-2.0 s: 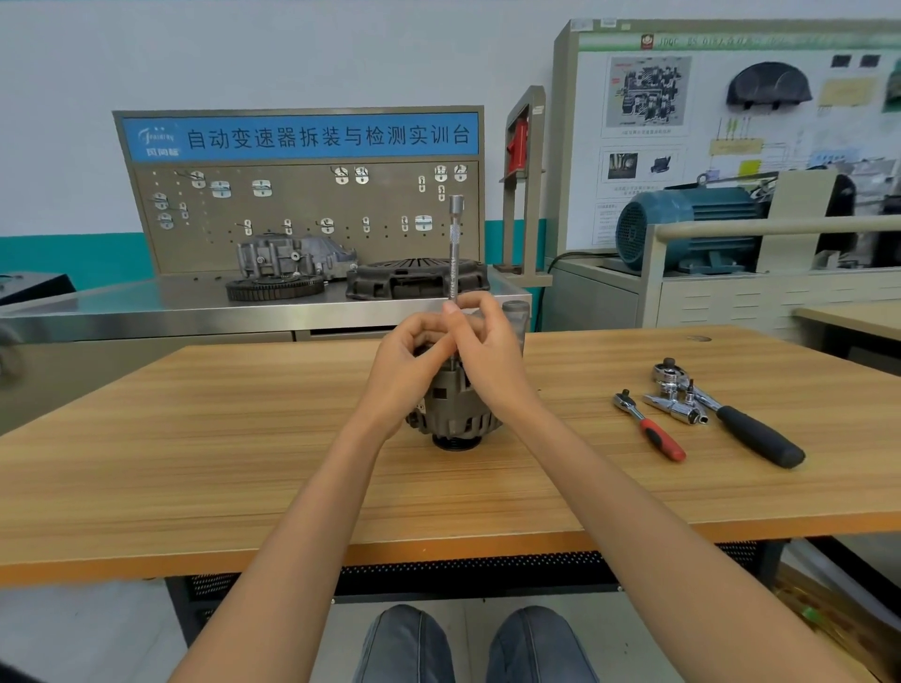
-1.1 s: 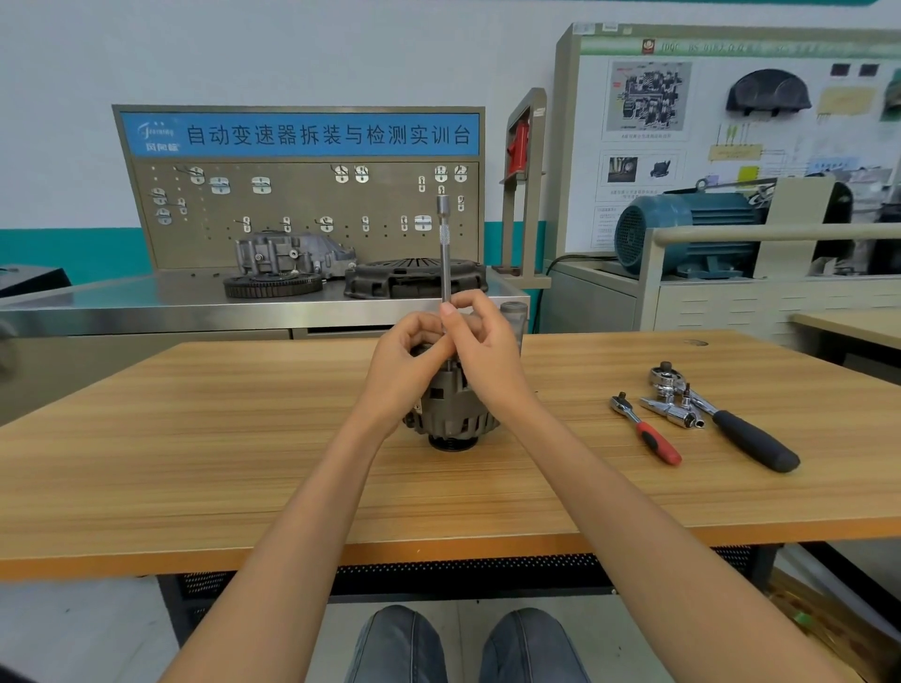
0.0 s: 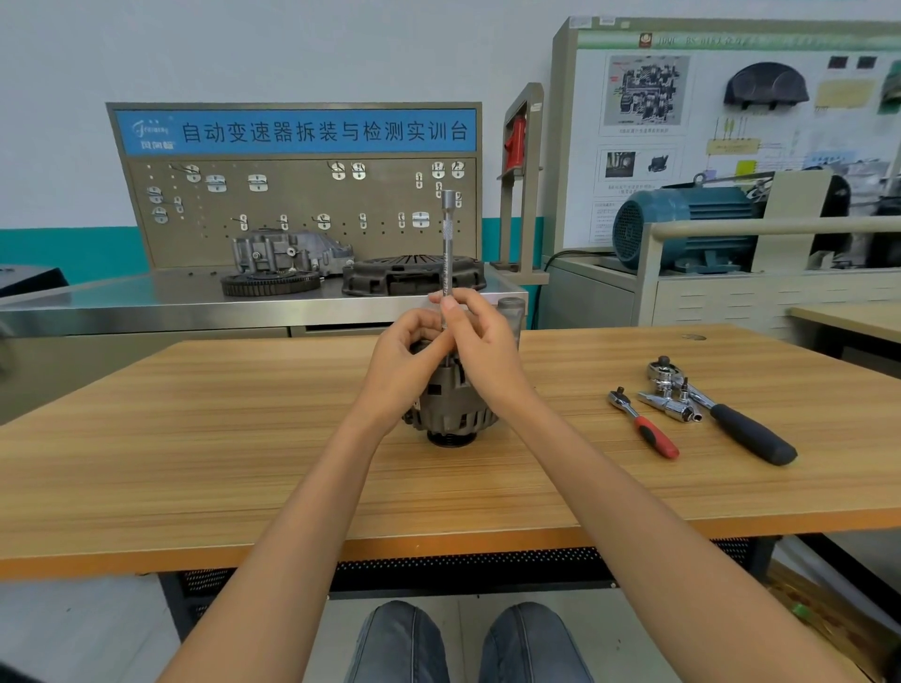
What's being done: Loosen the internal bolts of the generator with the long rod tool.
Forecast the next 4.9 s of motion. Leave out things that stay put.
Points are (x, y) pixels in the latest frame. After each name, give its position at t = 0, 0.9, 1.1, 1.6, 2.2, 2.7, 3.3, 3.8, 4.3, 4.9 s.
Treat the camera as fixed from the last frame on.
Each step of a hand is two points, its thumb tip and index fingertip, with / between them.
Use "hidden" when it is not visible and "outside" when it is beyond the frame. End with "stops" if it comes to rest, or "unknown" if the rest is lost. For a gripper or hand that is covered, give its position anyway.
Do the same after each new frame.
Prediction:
left hand: (452, 326)/(457, 325) (454, 327)/(453, 327) (448, 325)/(460, 318) (451, 326)/(458, 319) (453, 326)/(457, 318) (454, 328)/(460, 319) (452, 323)/(461, 315) (447, 325)/(464, 322) (453, 323)/(471, 322) (450, 324)/(475, 316)
right hand: (443, 298)/(429, 296) (438, 304)/(432, 298) (443, 304)/(432, 310) (441, 305)/(429, 307) (443, 303)/(430, 306) (440, 306)/(433, 309) (443, 302)/(429, 304) (440, 304)/(427, 301) (436, 304)/(438, 303) (434, 306)/(446, 314)

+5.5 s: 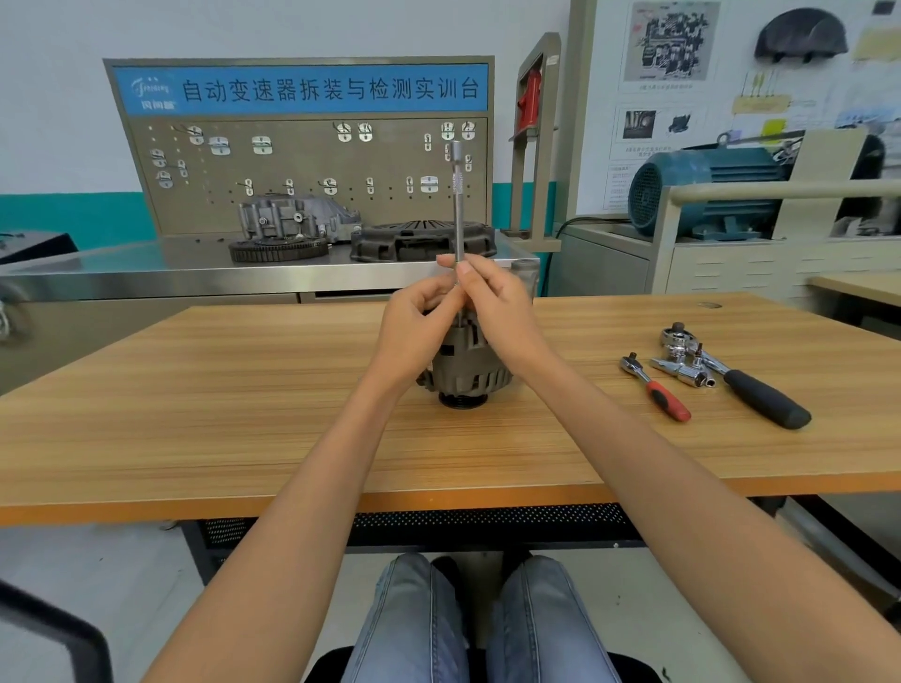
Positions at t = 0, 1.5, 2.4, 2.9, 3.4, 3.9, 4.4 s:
right hand: (458, 263)/(439, 251) (449, 260)/(449, 257) (464, 259)/(441, 256) (458, 259)/(454, 268) (464, 259)/(443, 262) (452, 259)/(453, 272) (462, 259)/(438, 259)

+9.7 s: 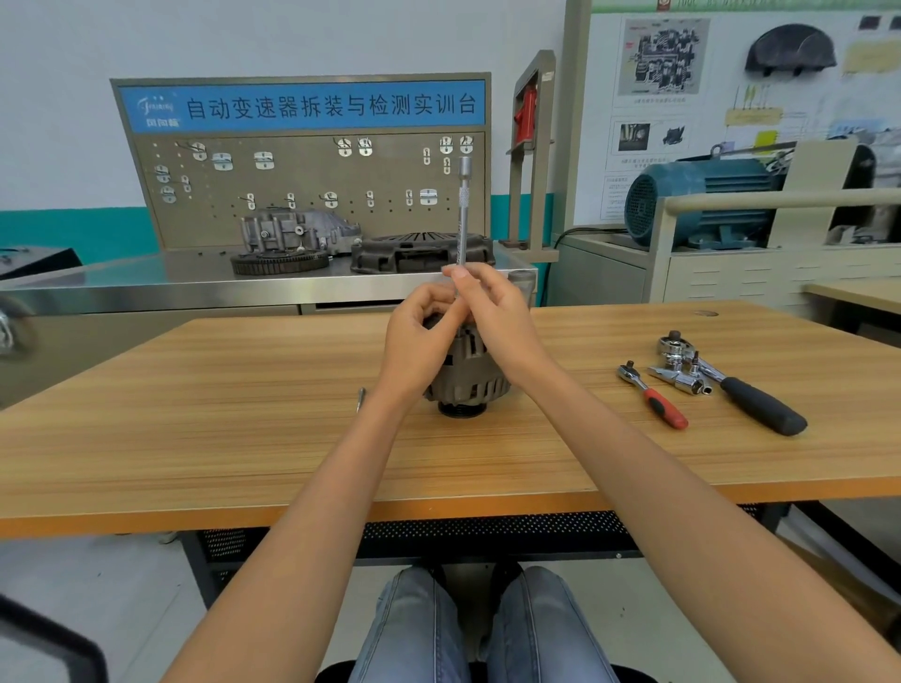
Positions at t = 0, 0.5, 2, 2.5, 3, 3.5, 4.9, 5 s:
left hand: (464, 298)/(469, 301) (458, 293)/(474, 283) (459, 295)/(465, 302) (457, 296)/(469, 297) stops

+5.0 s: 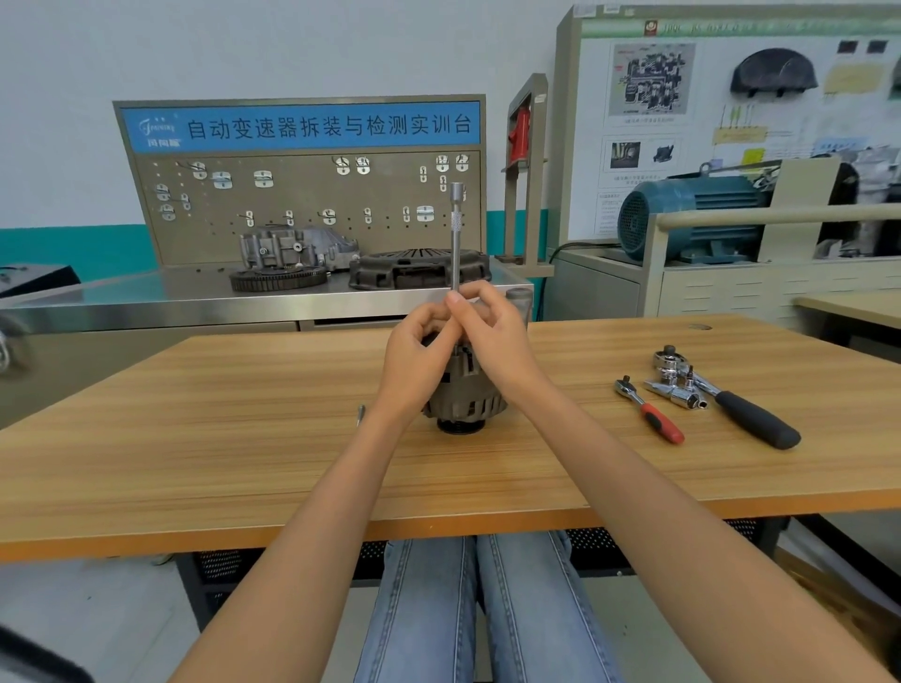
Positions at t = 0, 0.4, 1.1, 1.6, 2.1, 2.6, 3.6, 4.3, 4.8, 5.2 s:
right hand: (450, 293)/(444, 299) (449, 294)/(438, 295) (448, 288)/(447, 304) (457, 288)/(435, 287) (456, 290)/(433, 291) (437, 286)/(441, 287) (444, 263)/(441, 273) (439, 262)/(447, 267) (454, 261)/(436, 265) (435, 271)/(447, 273)

